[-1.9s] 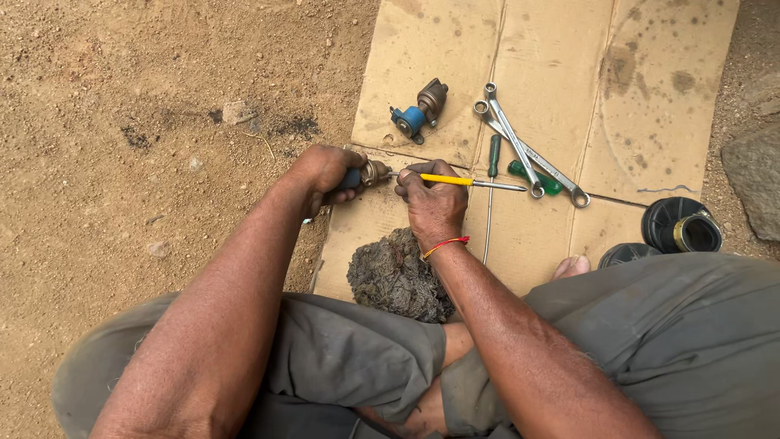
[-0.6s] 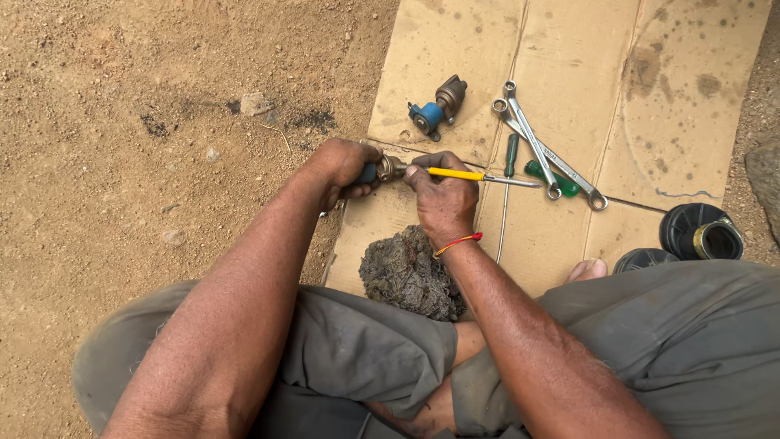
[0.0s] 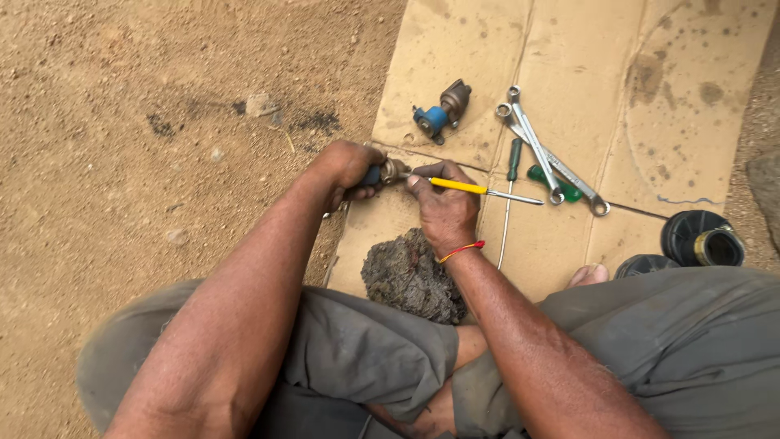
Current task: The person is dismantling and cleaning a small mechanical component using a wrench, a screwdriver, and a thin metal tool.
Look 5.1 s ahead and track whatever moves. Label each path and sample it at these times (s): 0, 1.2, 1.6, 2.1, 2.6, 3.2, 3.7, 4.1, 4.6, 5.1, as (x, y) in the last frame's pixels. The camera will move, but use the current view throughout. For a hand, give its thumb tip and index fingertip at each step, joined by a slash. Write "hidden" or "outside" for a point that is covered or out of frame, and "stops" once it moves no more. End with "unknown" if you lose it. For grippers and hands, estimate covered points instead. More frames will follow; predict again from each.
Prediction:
yellow-handled thin metal tool: (469, 188) (477, 183) (480, 180) (474, 182) (484, 183) (470, 168) (480, 164) (477, 162) (470, 160) (463, 163)
left hand: (381, 153)/(385, 168) (384, 152)/(389, 169) (386, 151)/(394, 168) (382, 156)/(384, 172) (397, 164)/(396, 181) (386, 158)/(382, 183) (382, 159)/(381, 189) stops
right hand: (412, 177)/(416, 175) (417, 177)/(421, 174) (422, 174)/(425, 174) (429, 178)/(432, 177) (433, 176)/(438, 173) (421, 168)/(429, 167) (424, 169)/(431, 166) (419, 174)/(426, 167) (413, 173)/(420, 169) (412, 172)/(419, 167)

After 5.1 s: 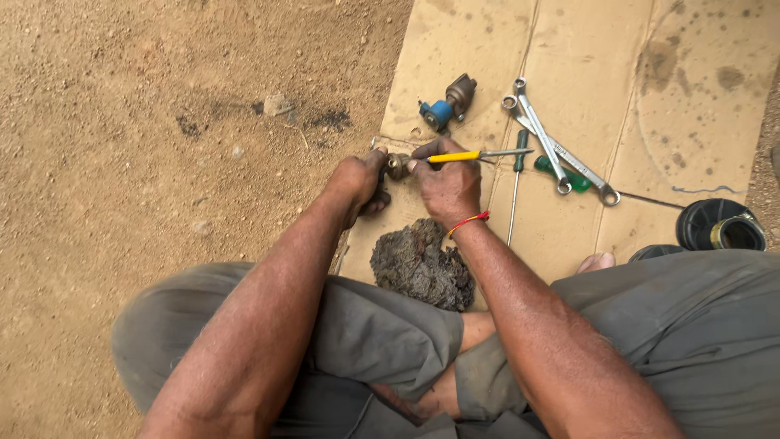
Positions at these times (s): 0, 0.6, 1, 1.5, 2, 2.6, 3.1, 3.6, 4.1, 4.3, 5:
yellow-handled thin metal tool: (464, 156) (469, 155) (459, 170) (494, 156) (489, 134) (557, 58) (567, 133) (516, 109) (474, 84) (476, 100) (505, 117)
valve with brass bowl and gray-blue body: (390, 167) (394, 171) (389, 173) (406, 175) (415, 164) (370, 165) (378, 169) (380, 147) (366, 139) (343, 163) (343, 163)
valve with brown bowl and bright blue body: (448, 105) (448, 105) (448, 105) (448, 105) (448, 105) (448, 105) (448, 105) (448, 105) (439, 110) (446, 123) (388, 124)
left hand: (380, 155)/(383, 188) (378, 158)/(380, 187) (375, 150)/(385, 184) (374, 153)/(384, 185) (409, 174)/(384, 152) (413, 171)/(392, 140) (397, 143)/(394, 142) (405, 156)/(390, 152) (404, 155)/(387, 152) (400, 139)/(387, 118) (417, 119)/(408, 102)
right hand: (414, 167)/(420, 162) (411, 165)/(418, 162) (418, 176)/(424, 172) (437, 161)/(439, 159) (438, 160)/(447, 152) (488, 128)/(491, 109) (504, 152)/(506, 138) (474, 132)/(487, 130) (438, 100)/(466, 110) (456, 104)/(452, 113) (499, 122)/(475, 139)

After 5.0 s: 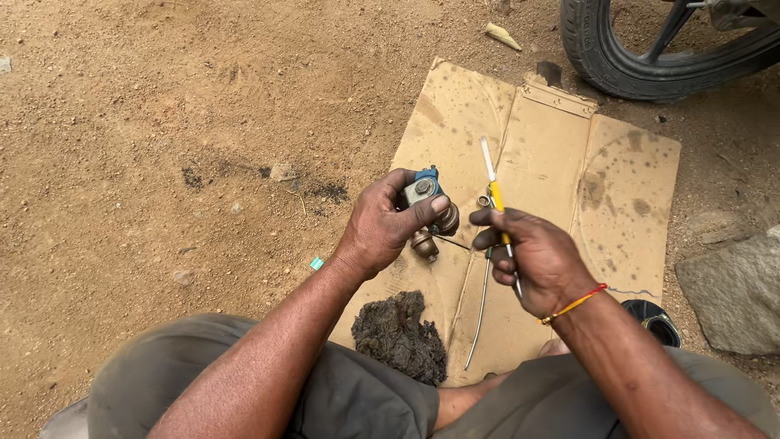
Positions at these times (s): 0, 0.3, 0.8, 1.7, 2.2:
yellow-handled thin metal tool: (500, 210) (524, 195) (501, 212) (510, 204) (505, 207)
valve with brown bowl and bright blue body: (430, 199) (443, 225) (428, 243) stops
left hand: (450, 199)/(434, 186) (460, 246)/(433, 220) (428, 275)/(427, 240) (435, 267)/(432, 237) (429, 268)/(429, 238)
right hand: (496, 212)/(475, 222) (523, 193)/(497, 209) (462, 237)/(470, 224) (465, 225)/(477, 209) (464, 229)/(476, 218)

